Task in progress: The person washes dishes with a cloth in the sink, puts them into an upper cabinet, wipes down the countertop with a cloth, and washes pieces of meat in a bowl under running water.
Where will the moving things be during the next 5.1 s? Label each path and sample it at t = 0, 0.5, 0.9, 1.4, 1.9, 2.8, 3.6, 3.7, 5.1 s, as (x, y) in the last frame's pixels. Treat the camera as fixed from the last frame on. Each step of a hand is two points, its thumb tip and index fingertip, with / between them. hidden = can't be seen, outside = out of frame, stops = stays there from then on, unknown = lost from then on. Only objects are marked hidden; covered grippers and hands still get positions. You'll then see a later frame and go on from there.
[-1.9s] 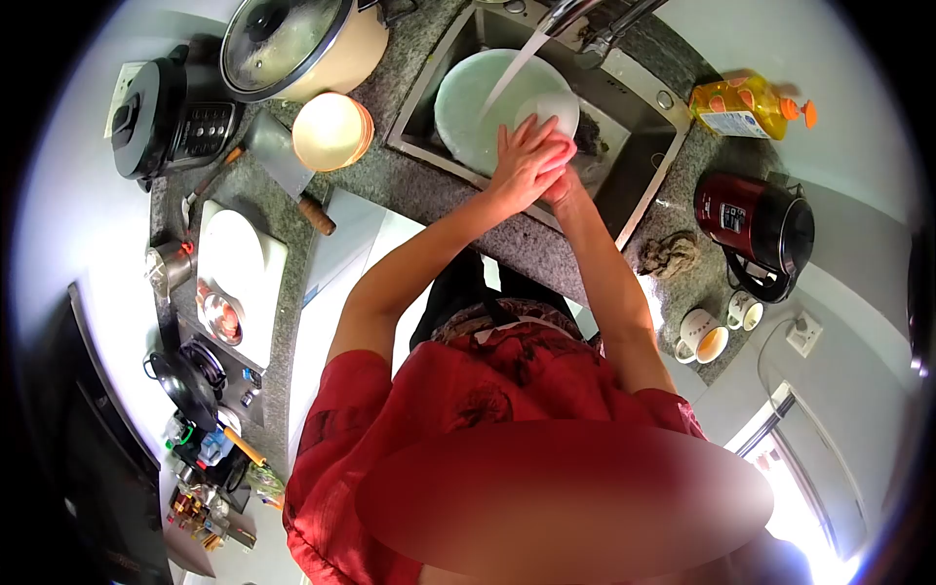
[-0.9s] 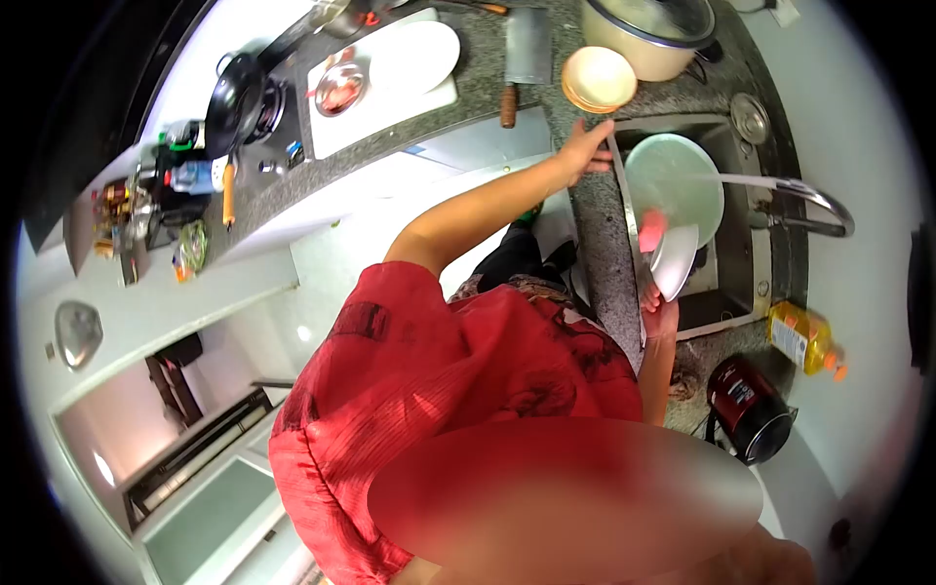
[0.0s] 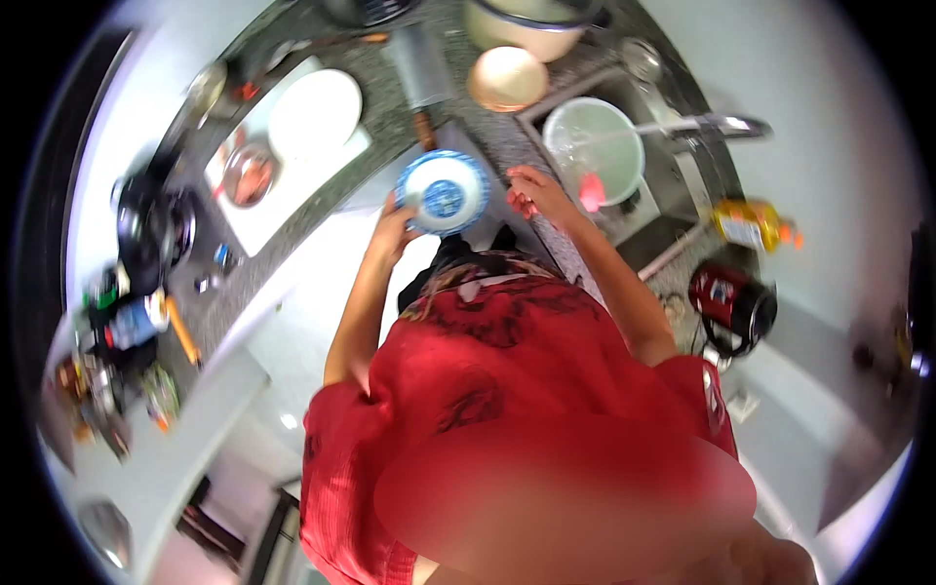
blue and white patterned bowl: (442, 193) (399, 185) (329, 143) (303, 129) stops
stack of small cream bowls: (507, 79) (507, 79) (507, 79) (503, 78) (544, 104) (784, 134) hidden hidden hidden
left hand: (415, 209)/(413, 186) (373, 210)/(370, 188) (316, 172)/(306, 160) (291, 153)/(287, 145) (293, 183)/(294, 184) unknown
right hand: (519, 179)/(512, 174) (684, 150)/(677, 150) (650, 134)/(638, 134) (514, 89)/(508, 80) (564, 116)/(546, 102) (789, 184)/(767, 128) unknown

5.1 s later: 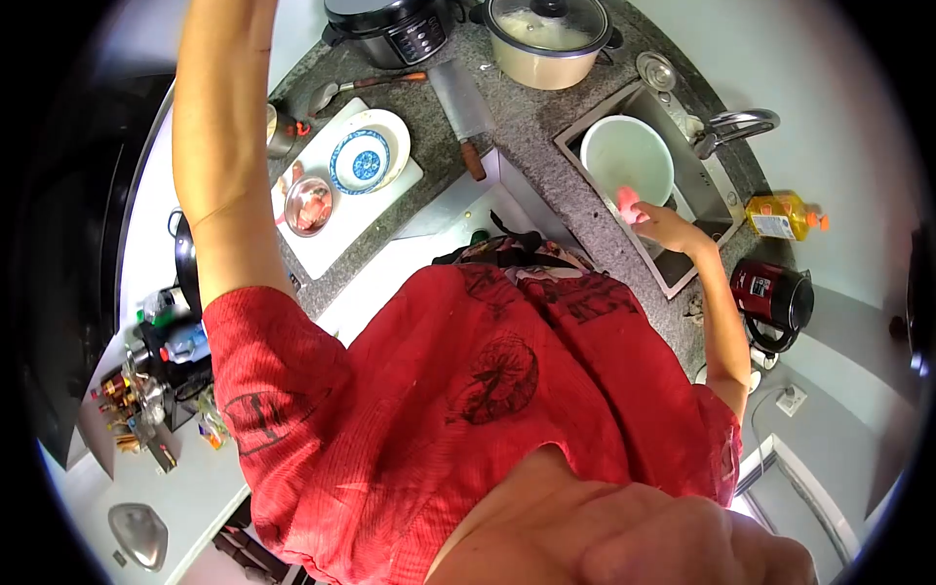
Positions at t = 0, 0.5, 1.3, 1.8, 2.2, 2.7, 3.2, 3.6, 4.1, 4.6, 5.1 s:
blue and white patterned bowl: (360, 161) (360, 161) (360, 161) (360, 161) (360, 161) (360, 161) (360, 161) (360, 161) (359, 164) (374, 166) (413, 152)
large white plate: (376, 146) (376, 146) (376, 146) (376, 146) (376, 146) (376, 146) (376, 146) (376, 146) (371, 150) (387, 151) (461, 145)
cleaver with wooden handle: (461, 108) (461, 108) (473, 135) (692, 401) (665, 539) hidden hidden hidden hidden hidden hidden

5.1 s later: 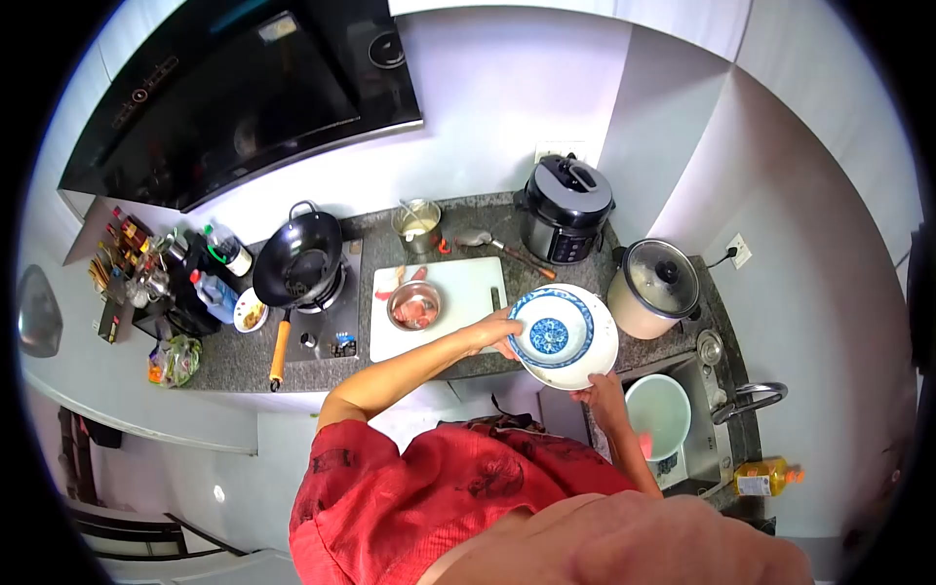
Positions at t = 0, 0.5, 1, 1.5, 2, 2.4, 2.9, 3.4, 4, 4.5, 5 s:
blue and white patterned bowl: (550, 328) (659, 330) (694, 300) outside hidden hidden hidden hidden hidden hidden hidden
large white plate: (573, 342) (620, 330) (649, 307) (594, 4) outside outside outside outside hidden hidden hidden
pale wood-grain cabinet door: (505, 7) outside outside (368, 3) outside outside outside outside hidden hidden hidden
pale wood-grain cabinet door: (684, 22) (684, 22) (684, 22) (684, 22) outside outside hidden (807, 39) hidden hidden (833, 206)
left hand: (525, 326)/(533, 317) outside/(533, 5) outside/(421, 7) (381, 29)/(406, 36) (636, 18)/outside (639, 1)/outside (806, 145)/(795, 133) (493, 259)/(504, 195) (437, 56)/(406, 15) unknown
right hand: (591, 376)/(584, 366) (667, 383)/(659, 367) (719, 354)/(705, 349) (712, 40)/(680, 38) unknown

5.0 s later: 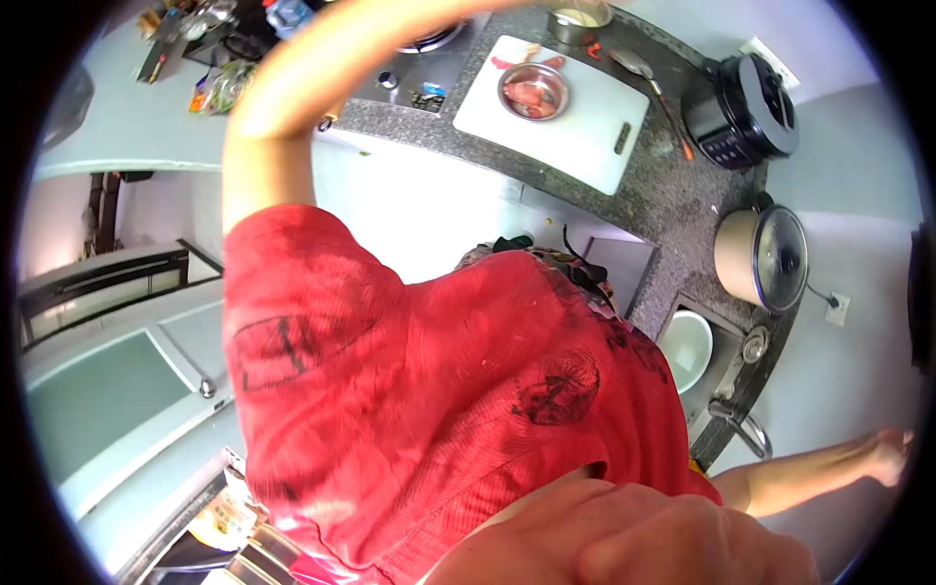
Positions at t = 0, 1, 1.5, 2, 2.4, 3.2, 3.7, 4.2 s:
pink dishcloth: (652, 370) (652, 370) (652, 370) (652, 370) (651, 372) (665, 358) (676, 387) (679, 391)
left hand: outside (458, 176)/(462, 168) (496, 164)/(508, 155) (535, 187)/(547, 184) (552, 218)/(564, 218) (685, 360)/(684, 351) (701, 397)/(696, 395) (692, 410)/(713, 406)

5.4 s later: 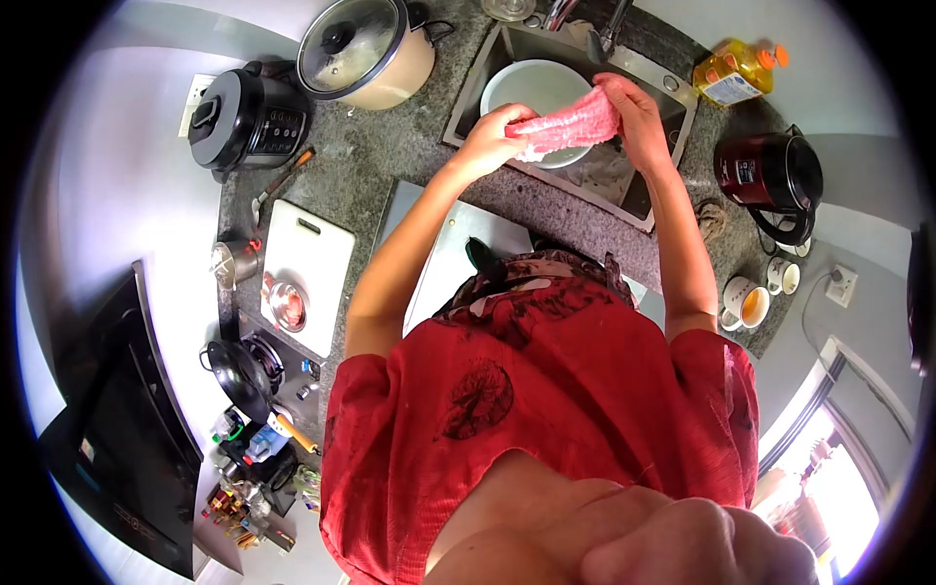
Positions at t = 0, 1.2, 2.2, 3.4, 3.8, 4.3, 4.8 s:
pink dishcloth: (566, 126) (369, 86) (363, 81) stops
gray-brown rag: (711, 219) hidden (404, 159) (327, 189) (516, 192) (441, 151) (489, 54)
left hand: (528, 139)/(535, 121) (289, 48)/(279, 43) (371, 292)/(373, 280) (375, 296)/(382, 287) (390, 292)/(397, 285) (409, 290)/(415, 281) (423, 303)/(428, 294)
right hand: (611, 85)/(595, 82) (529, 117)/(520, 87) (417, 179)/(393, 168) (341, 208)/(331, 201) (513, 226)/(508, 202) (453, 173)/(442, 164) (498, 67)/(490, 53)

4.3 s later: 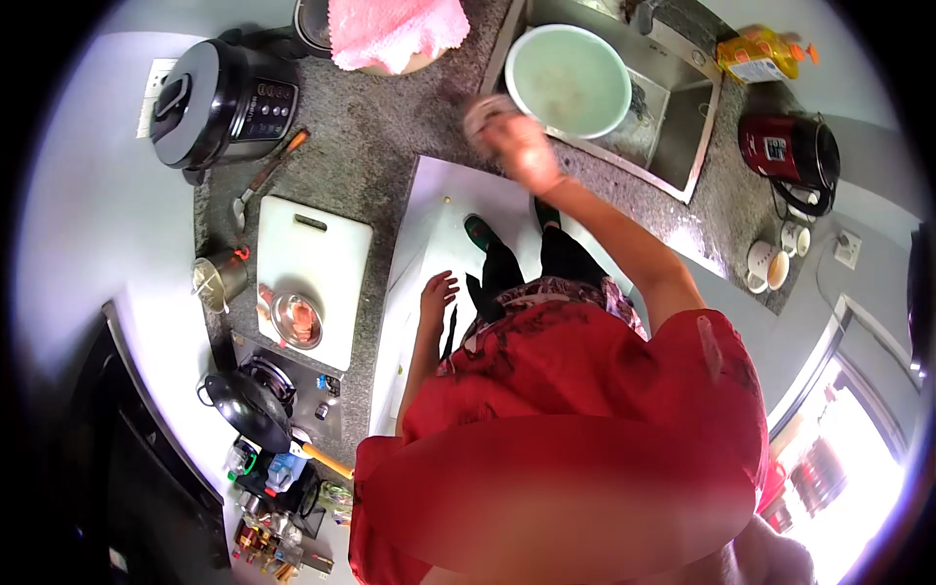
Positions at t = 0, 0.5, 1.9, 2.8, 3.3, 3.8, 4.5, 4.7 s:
gray-brown rag: (490, 121) (524, 15) (631, 91) (617, 73) (589, 129) (372, 239) (354, 405) (352, 440)
left hand: (446, 283)/(450, 272) (466, 296)/(468, 285) (635, 114)/(621, 90) (624, 55)/(615, 53) (570, 99)/(569, 102) (403, 241)/(392, 224) (368, 423)/(352, 418) (361, 450)/(354, 450)
right hand: (503, 146)/(490, 136) (534, 30)/(525, 15) (617, 74)/(588, 89) (608, 97)/(613, 99) (605, 140)/(606, 130) (568, 180)/(561, 176) (431, 341)/(432, 333) (412, 348)/(413, 335)

